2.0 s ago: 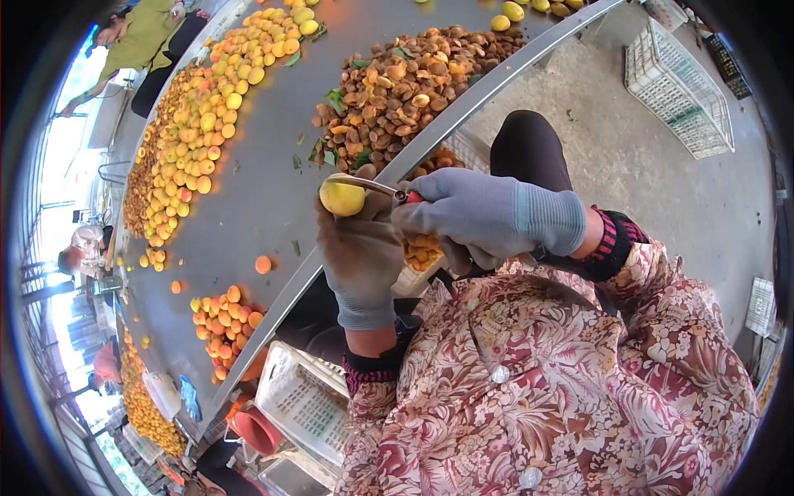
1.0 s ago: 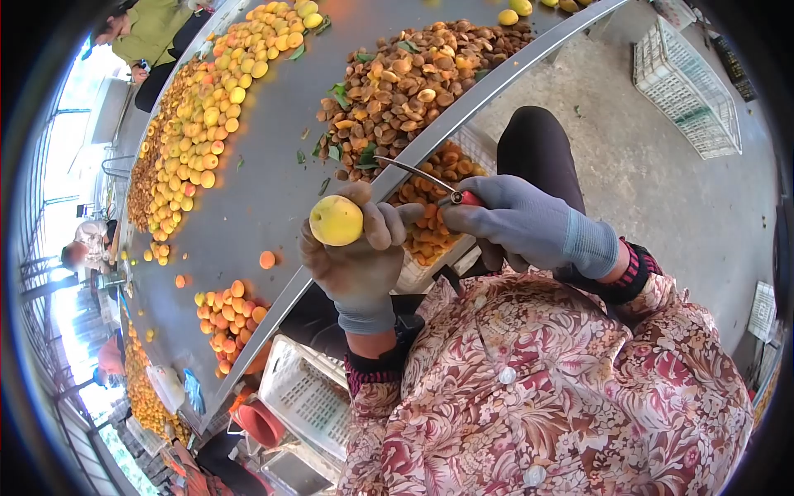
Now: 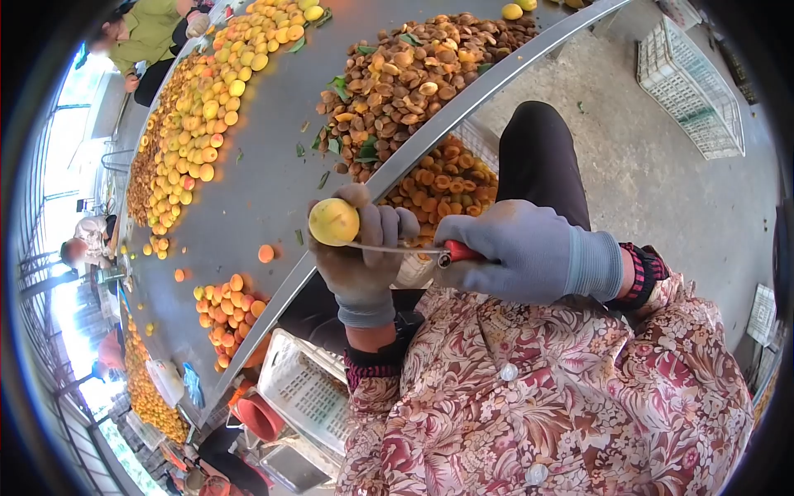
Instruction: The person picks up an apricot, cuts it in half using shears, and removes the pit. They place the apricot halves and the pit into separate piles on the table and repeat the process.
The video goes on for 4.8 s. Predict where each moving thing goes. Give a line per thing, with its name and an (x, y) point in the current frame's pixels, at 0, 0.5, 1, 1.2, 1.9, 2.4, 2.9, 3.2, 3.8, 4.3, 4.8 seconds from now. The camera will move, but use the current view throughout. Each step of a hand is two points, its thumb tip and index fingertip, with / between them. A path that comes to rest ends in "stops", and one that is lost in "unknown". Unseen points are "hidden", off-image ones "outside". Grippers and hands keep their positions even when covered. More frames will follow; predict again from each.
red-handled curved pitting knife: (444, 253) (443, 234) (442, 229) (440, 227) (410, 217) (395, 209) (400, 205) (410, 208) (403, 195) (414, 186) (422, 194)
yellow apricot: (334, 222) (348, 210) (351, 204) (353, 202) (344, 198) (347, 193) (362, 185) (365, 184) (368, 176) (374, 165) (380, 165)
left hand: (305, 211)/(357, 196) (307, 214)/(348, 165) (319, 210)/(352, 166) (324, 206)/(355, 171) (361, 200)/(346, 180) (315, 196)/(356, 167) (331, 189)/(381, 164) (334, 183)/(379, 161) (335, 174)/(387, 157) (346, 169)/(388, 151) (348, 166)/(399, 144)
right hand: (450, 285)/(465, 258) (445, 258)/(473, 241) (447, 252)/(466, 235) (443, 245)/(463, 232) (414, 240)/(440, 242) (397, 227)/(422, 230) (396, 222)/(425, 215) (413, 227)/(434, 214) (407, 213)/(425, 205) (418, 205)/(432, 197) (422, 211)/(443, 201)

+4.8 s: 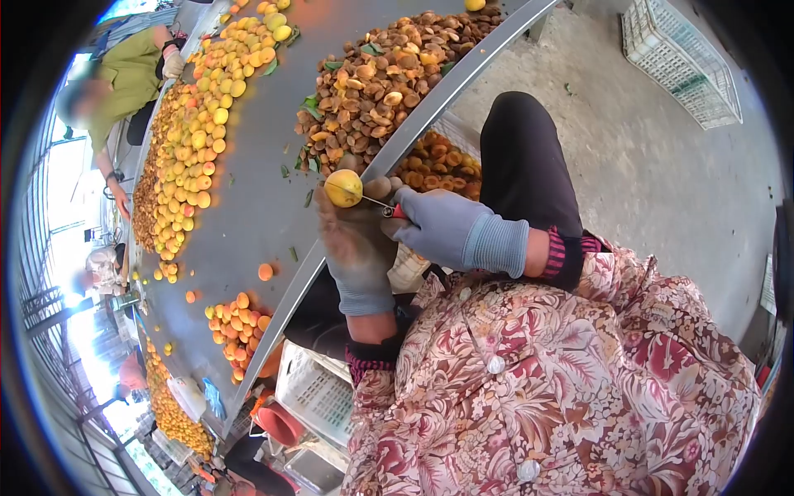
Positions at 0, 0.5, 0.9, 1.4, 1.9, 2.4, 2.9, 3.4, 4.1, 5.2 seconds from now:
red-handled curved pitting knife: (390, 210) (392, 205) (396, 202) (390, 207) (396, 201) (398, 205) (400, 152) (381, 155) (373, 143) (391, 131)
yellow apricot: (344, 188) (351, 189) (358, 185) (358, 189) (357, 184) (369, 188) (373, 189) (373, 200) (351, 177) (366, 166)
left hand: (312, 195)/(360, 165) (322, 193)/(365, 171) (324, 185)/(378, 168) (322, 186)/(375, 171) (326, 188)/(373, 166) (338, 191)/(380, 170) (347, 193)/(358, 153) (385, 201)/(349, 172) (366, 169)/(344, 169) (366, 162)/(356, 162)
right hand: (389, 228)/(413, 213) (396, 227)/(415, 212) (398, 226)/(415, 212) (391, 229)/(413, 216) (391, 221)/(405, 211) (399, 225)/(415, 213) (381, 160)/(383, 195) (364, 165)/(371, 199) (342, 147)/(355, 178) (363, 138)/(364, 166)

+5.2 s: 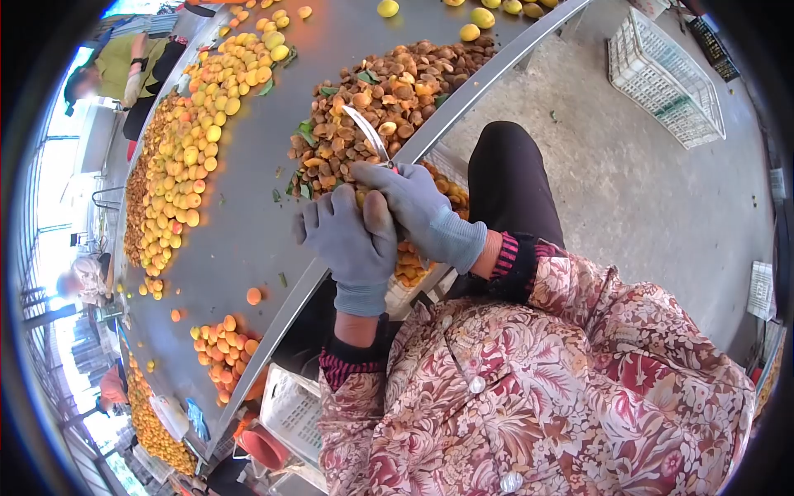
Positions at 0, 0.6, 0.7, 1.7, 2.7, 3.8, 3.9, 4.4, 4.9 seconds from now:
red-handled curved pitting knife: (388, 164) (364, 157) (367, 159) (408, 135) (377, 165) (397, 175) (408, 169) (390, 115) (392, 123)
yellow apricot: (363, 197) hidden hidden (342, 196) (358, 200) (312, 233) (316, 237) (335, 243) (365, 235)
apricot half without pit: hidden hidden hidden hidden hidden (394, 214) (410, 226) hidden hidden
left hand: (363, 193)/(353, 193) (333, 170)/(346, 161) (344, 172)/(349, 164) (373, 200)/(321, 168) (367, 191)/(347, 191) (287, 227)/(331, 212) (287, 236)/(330, 205) (302, 227)/(346, 210) (339, 211)/(371, 208)
right hand: (362, 169)/(361, 196) (342, 168)/(365, 182) (339, 166)/(360, 182) (385, 140)/(370, 165) (356, 172)/(354, 197) (378, 187)/(385, 195) (383, 182)/(388, 189) (348, 146)/(314, 140) (347, 145)/(327, 141)

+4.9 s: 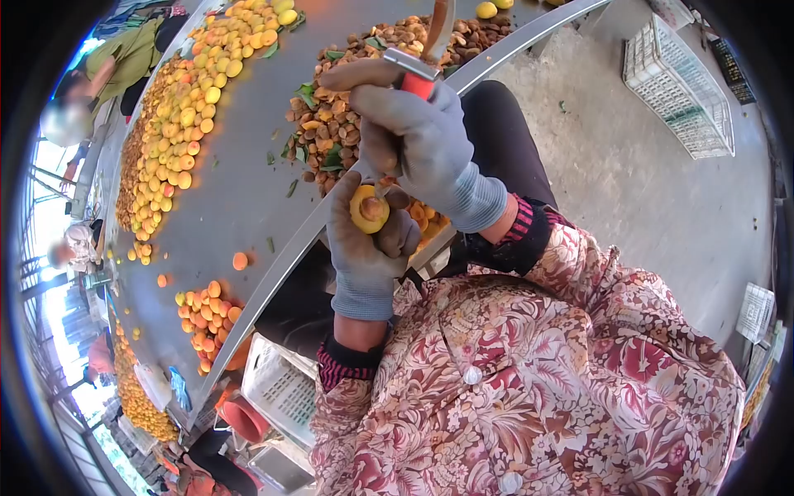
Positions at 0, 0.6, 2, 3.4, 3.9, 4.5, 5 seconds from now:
red-handled curved pitting knife: (418, 82) (449, 68) (429, 94) (392, 74) (384, 39) (375, 48) (289, 62)
yellow apricot: (368, 208) (386, 201) (383, 205) (378, 195) (349, 175) (322, 165) (345, 177)
left hand: (342, 179)/(379, 178) (355, 173)/(404, 170) (367, 180)/(385, 172) (352, 152)/(381, 160) (327, 123)/(354, 127) (302, 120)/(332, 120) (311, 132)/(338, 135)
right hand: (362, 101)/(338, 95) (404, 78)/(380, 74) (380, 109)/(362, 104) (352, 105)/(341, 105) (337, 61)/(309, 63) (330, 60)/(316, 55) (265, 99)/(251, 105)

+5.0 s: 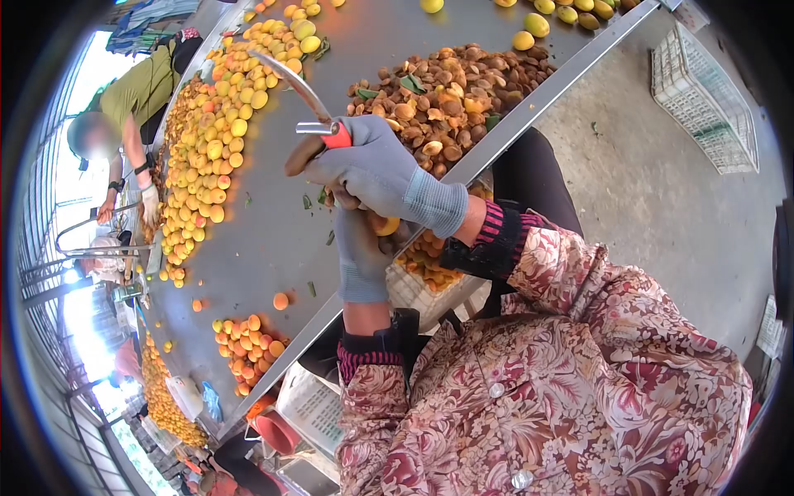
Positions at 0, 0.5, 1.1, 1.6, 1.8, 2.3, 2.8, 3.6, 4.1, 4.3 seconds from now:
red-handled curved pitting knife: (333, 133) (396, 105) (397, 107) (374, 133) (378, 125) (384, 118) (368, 134) (390, 108) (395, 105) (383, 116)
yellow apricot: (385, 223) (371, 215) (362, 203) (358, 201) (358, 199) (361, 199) (356, 203) (373, 200) (371, 202) (371, 207)
left hand: (350, 182)/(376, 184) (355, 187)/(368, 179) (330, 180)/(364, 172) (330, 178)/(356, 163) (335, 184)/(360, 164) (326, 191)/(355, 171) (323, 188)/(351, 167) (348, 179)/(373, 181) (344, 180)/(375, 176) (343, 181)/(370, 171)
right hand: (315, 170)/(302, 175) (360, 125)/(339, 123) (352, 118)/(335, 114) (333, 144)/(319, 134) (342, 137)/(331, 122) (345, 126)/(335, 117) (333, 151)/(322, 141) (347, 127)/(328, 114) (351, 117)/(327, 114) (342, 133)/(322, 131)

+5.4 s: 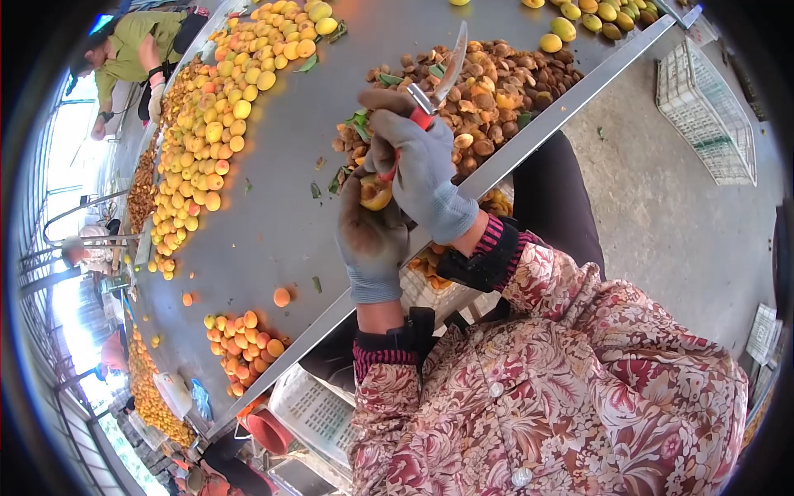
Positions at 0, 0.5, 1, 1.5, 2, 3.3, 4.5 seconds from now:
red-handled curved pitting knife: (423, 113) (390, 133) (415, 108) (420, 112) (369, 129) (401, 89) (379, 156)
yellow apricot: (375, 191) (368, 196) (370, 192) (368, 196) (371, 205) (350, 209) (357, 206)
left hand: (349, 185)/(365, 165) (349, 175)/(372, 159) (332, 179)/(366, 174) (364, 193)/(358, 180) (335, 203)/(361, 195) (314, 202)/(357, 192) (318, 192)/(357, 187)
right hand: (383, 113)/(365, 101) (348, 144)/(331, 123) (377, 114)/(361, 106) (386, 114)/(377, 109) (331, 158)/(313, 154) (357, 110)/(338, 109) (361, 167)/(361, 176)

